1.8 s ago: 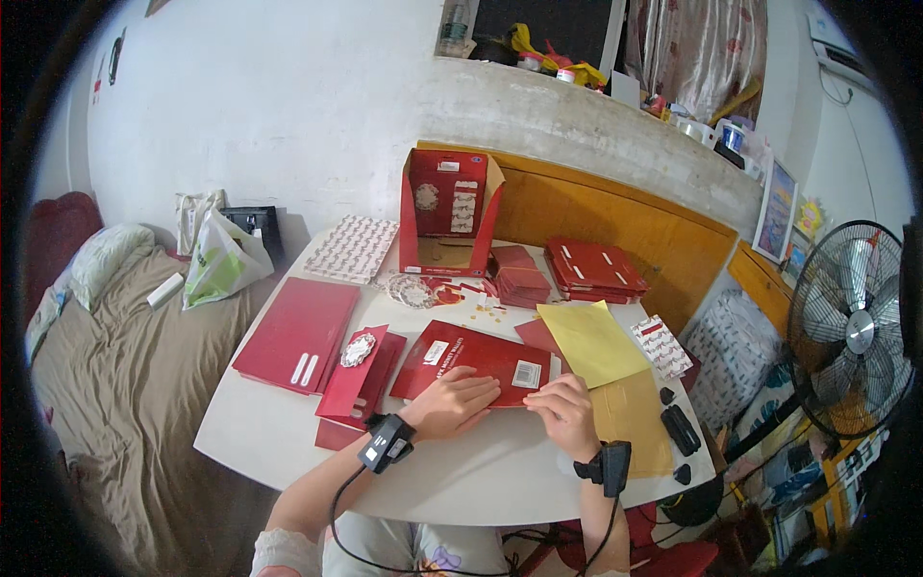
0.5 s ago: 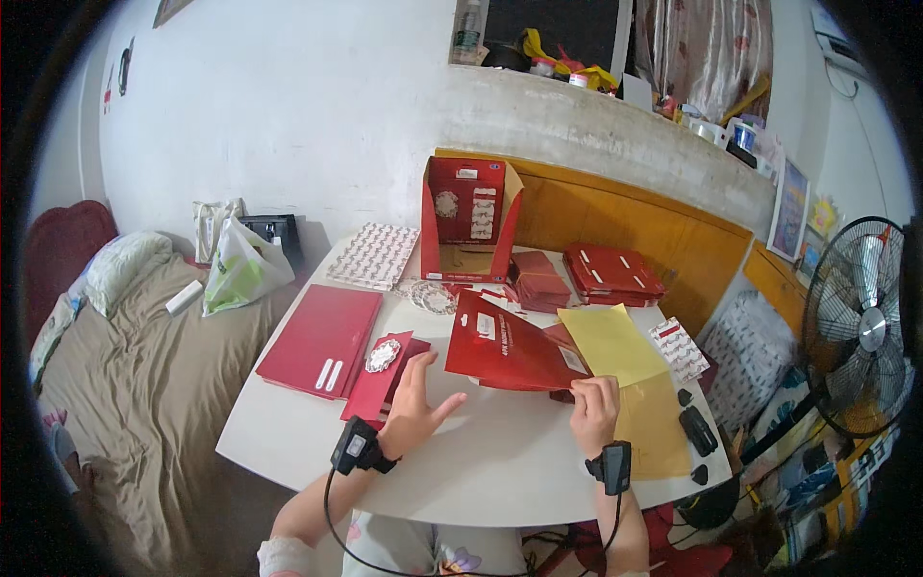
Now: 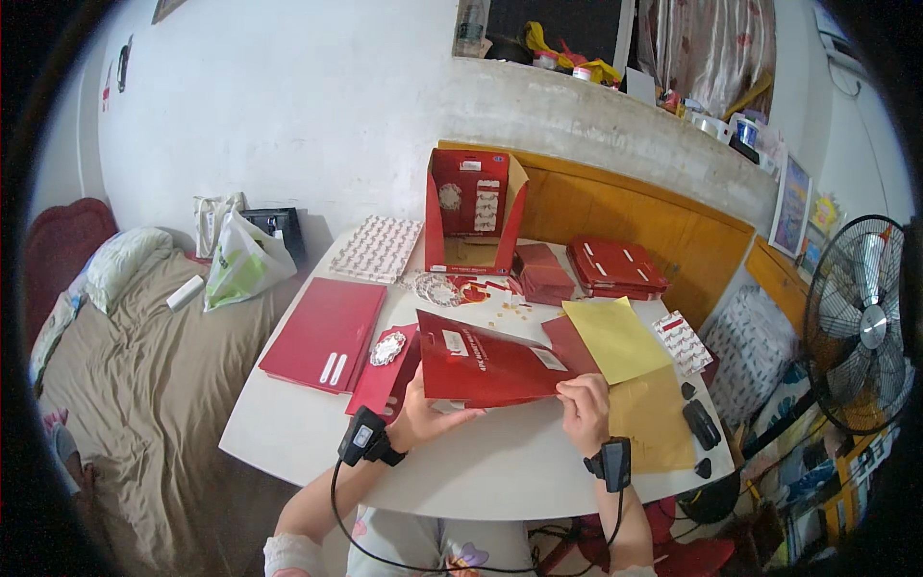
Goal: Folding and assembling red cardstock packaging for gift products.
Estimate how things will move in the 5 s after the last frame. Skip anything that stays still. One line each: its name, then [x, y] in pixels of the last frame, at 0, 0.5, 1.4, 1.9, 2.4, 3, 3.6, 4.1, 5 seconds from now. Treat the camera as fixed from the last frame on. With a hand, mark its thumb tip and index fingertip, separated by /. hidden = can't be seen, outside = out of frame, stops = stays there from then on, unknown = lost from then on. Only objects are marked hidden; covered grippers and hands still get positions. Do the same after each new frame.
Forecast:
red cardstock money wallet package: [490, 362] [490, 372] [502, 368] [492, 371] [483, 376] [477, 376] [474, 375] [480, 365] [526, 325]
left hand: [477, 413]/[473, 385] [486, 412]/[488, 396] [476, 411]/[474, 391] [458, 413]/[470, 401] [470, 422]/[480, 398] [468, 425]/[482, 400] [479, 422]/[488, 397] [454, 400]/[459, 378] [440, 365]/[445, 369]
right hand: [561, 393]/[561, 388] [524, 405]/[522, 384] [509, 402]/[503, 396] [514, 407]/[507, 398] [504, 415]/[496, 405] [520, 417]/[516, 405] [534, 413]/[527, 400] [561, 397]/[556, 383] [570, 378]/[572, 356]

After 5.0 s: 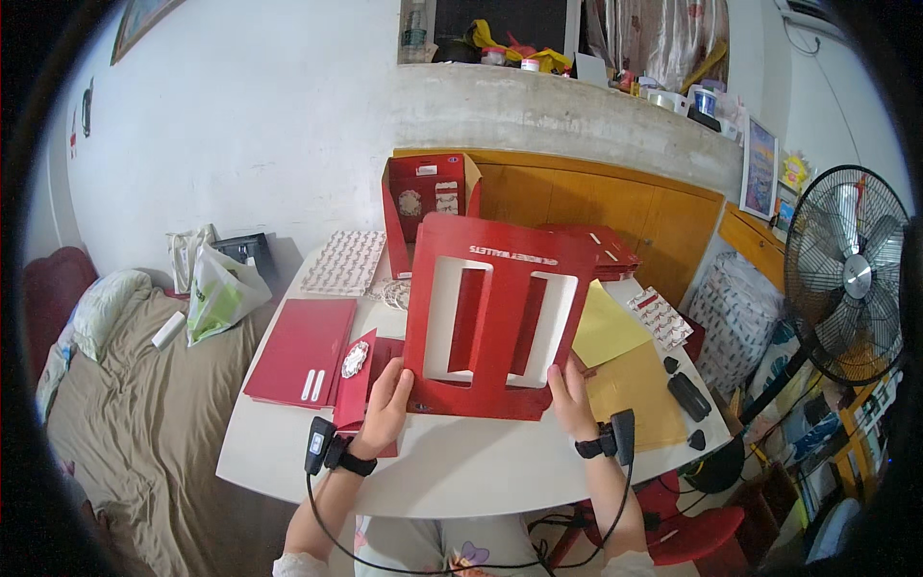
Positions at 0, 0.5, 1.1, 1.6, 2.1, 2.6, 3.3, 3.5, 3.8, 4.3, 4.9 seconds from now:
red cardstock money wallet package: [493, 320] [478, 371] [479, 402] [481, 448] [481, 444] [484, 438] [482, 439] [482, 441] [482, 440] [479, 436] [476, 427]
left hand: [413, 370]/[419, 373] [418, 374]/[422, 369] [426, 377]/[413, 358] [452, 411]/[444, 381] [473, 427]/[466, 398] [471, 431]/[465, 415] [484, 440]/[471, 388] [486, 445]/[469, 390] [489, 470]/[472, 391] [483, 452]/[468, 388] [437, 392]/[410, 354]
right hand: [545, 367]/[545, 346] [544, 366]/[538, 366] [530, 376]/[535, 358] [518, 392]/[523, 370] [481, 423]/[492, 411] [483, 412]/[487, 399] [480, 428]/[482, 387] [480, 434]/[482, 390] [479, 437]/[481, 390] [486, 448]/[475, 402] [527, 386]/[535, 359]

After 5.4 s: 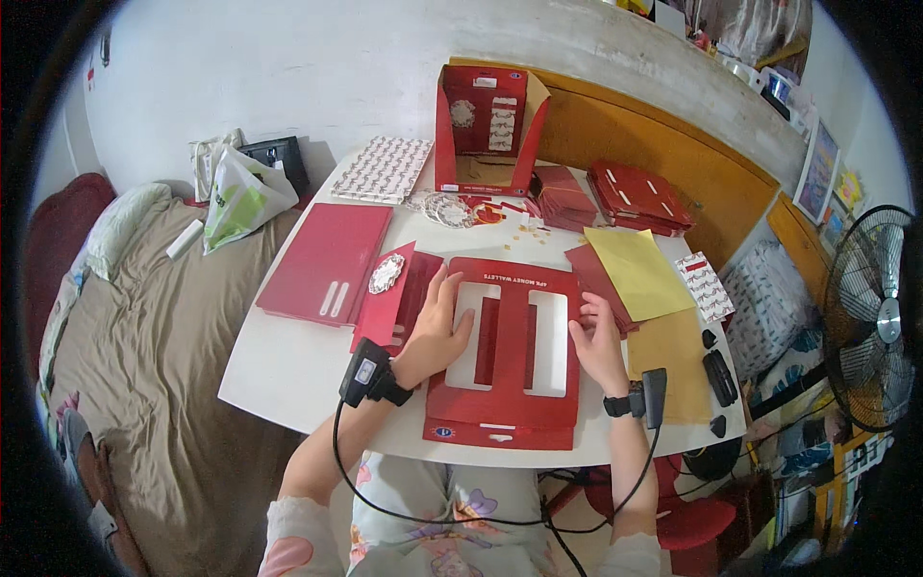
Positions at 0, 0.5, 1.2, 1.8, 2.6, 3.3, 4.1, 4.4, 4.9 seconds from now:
red cardstock money wallet package: [509, 349] [515, 357] [510, 354] [516, 331] [510, 306] [508, 301] [514, 302] [511, 303] [502, 298]
left hand: [470, 312]/[458, 272] [467, 315]/[474, 288] [429, 287]/[400, 265] [470, 315]/[450, 276] [434, 327]/[458, 302] [491, 369]/[504, 320] [461, 352]/[471, 298] [464, 358]/[467, 307] [539, 359]/[544, 316]
right hand: [572, 324]/[585, 294] [574, 323]/[581, 296] [573, 319]/[574, 307] [574, 312]/[580, 296] [586, 339]/[566, 313] [537, 352]/[523, 325] [558, 377]/[569, 318] [555, 386]/[565, 337] [567, 355]/[570, 322]

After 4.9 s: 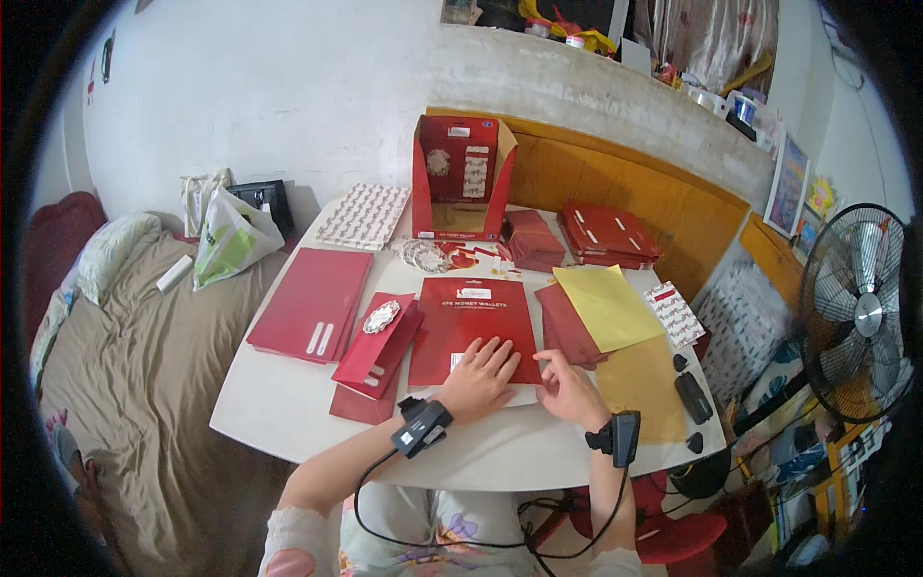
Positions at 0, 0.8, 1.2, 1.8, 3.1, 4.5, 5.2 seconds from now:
left hand: [512, 393]/[515, 353] [518, 377]/[522, 338] [517, 380]/[522, 338] [503, 369]/[506, 353] [509, 390]/[513, 376] [509, 389]/[515, 375] [478, 369]/[472, 359]

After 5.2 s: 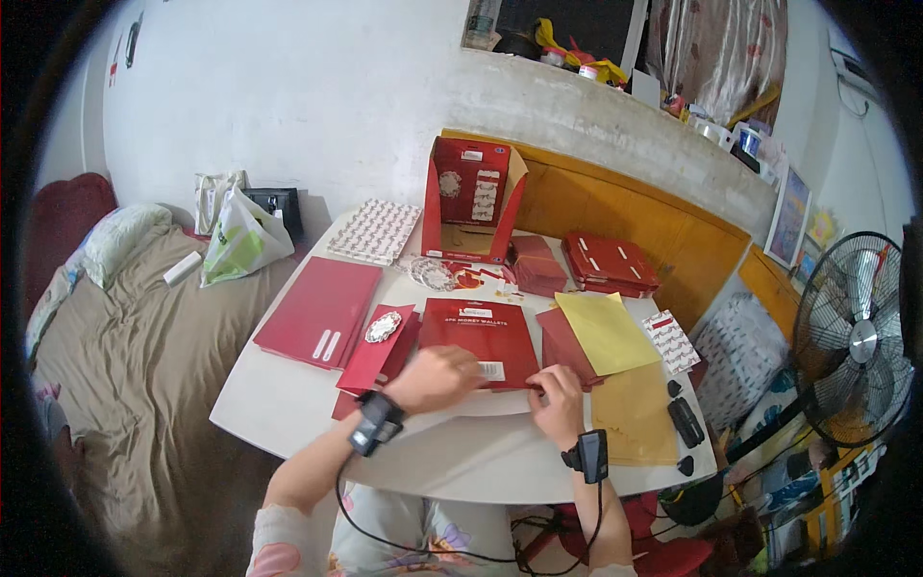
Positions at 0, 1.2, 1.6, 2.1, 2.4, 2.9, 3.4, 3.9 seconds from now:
red cardstock money wallet package: [476, 349] [479, 341] [497, 350] stops
left hand: [478, 384]/[473, 374] [450, 389]/[461, 369] [449, 397]/[453, 377] [438, 401]/[430, 393] [438, 395]/[440, 386] [441, 399]/[435, 390] [437, 402]/[431, 393] [435, 397]/[445, 378]
right hand: [533, 388]/[534, 381] [486, 388]/[481, 375] [487, 387]/[481, 375] [476, 388]/[474, 383] [483, 388]/[479, 375] [481, 390]/[477, 376] stops

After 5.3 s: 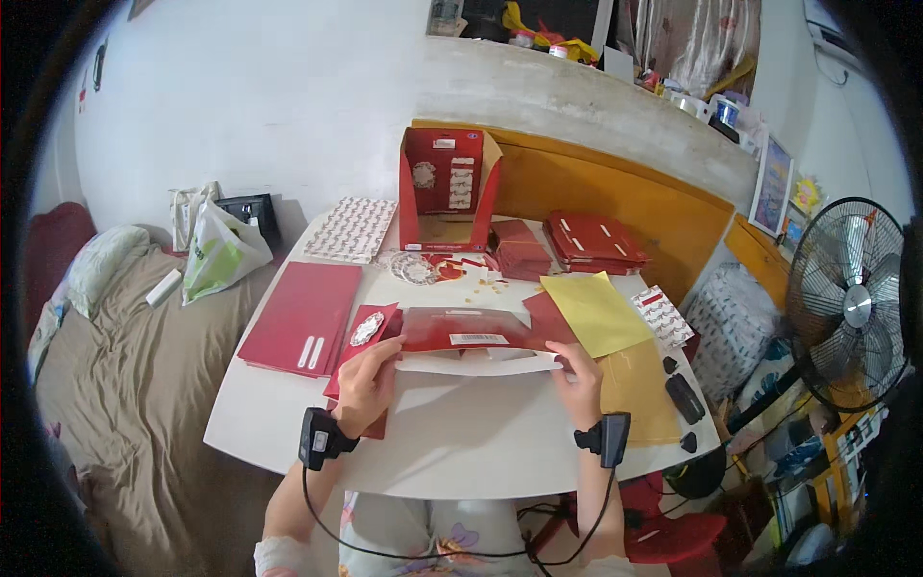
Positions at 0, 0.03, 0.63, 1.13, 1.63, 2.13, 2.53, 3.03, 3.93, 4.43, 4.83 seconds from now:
left hand: [388, 359]/[398, 343] [386, 360]/[397, 343] [386, 357]/[395, 338] [396, 362]/[393, 333] [403, 369]/[400, 337] [410, 375]/[409, 351] [415, 379]/[411, 359] [423, 386]/[424, 366] [435, 409]/[441, 384] [453, 437]/[444, 389] [474, 414]/[480, 372]
right hand: [556, 368]/[551, 342] [556, 367]/[550, 343] [555, 367]/[547, 347] [552, 369]/[546, 344] [543, 367]/[547, 346] [540, 371]/[539, 354] [550, 370]/[568, 350] [474, 405]/[490, 367] [464, 413]/[480, 378] [465, 420]/[485, 390] [468, 425]/[484, 391]

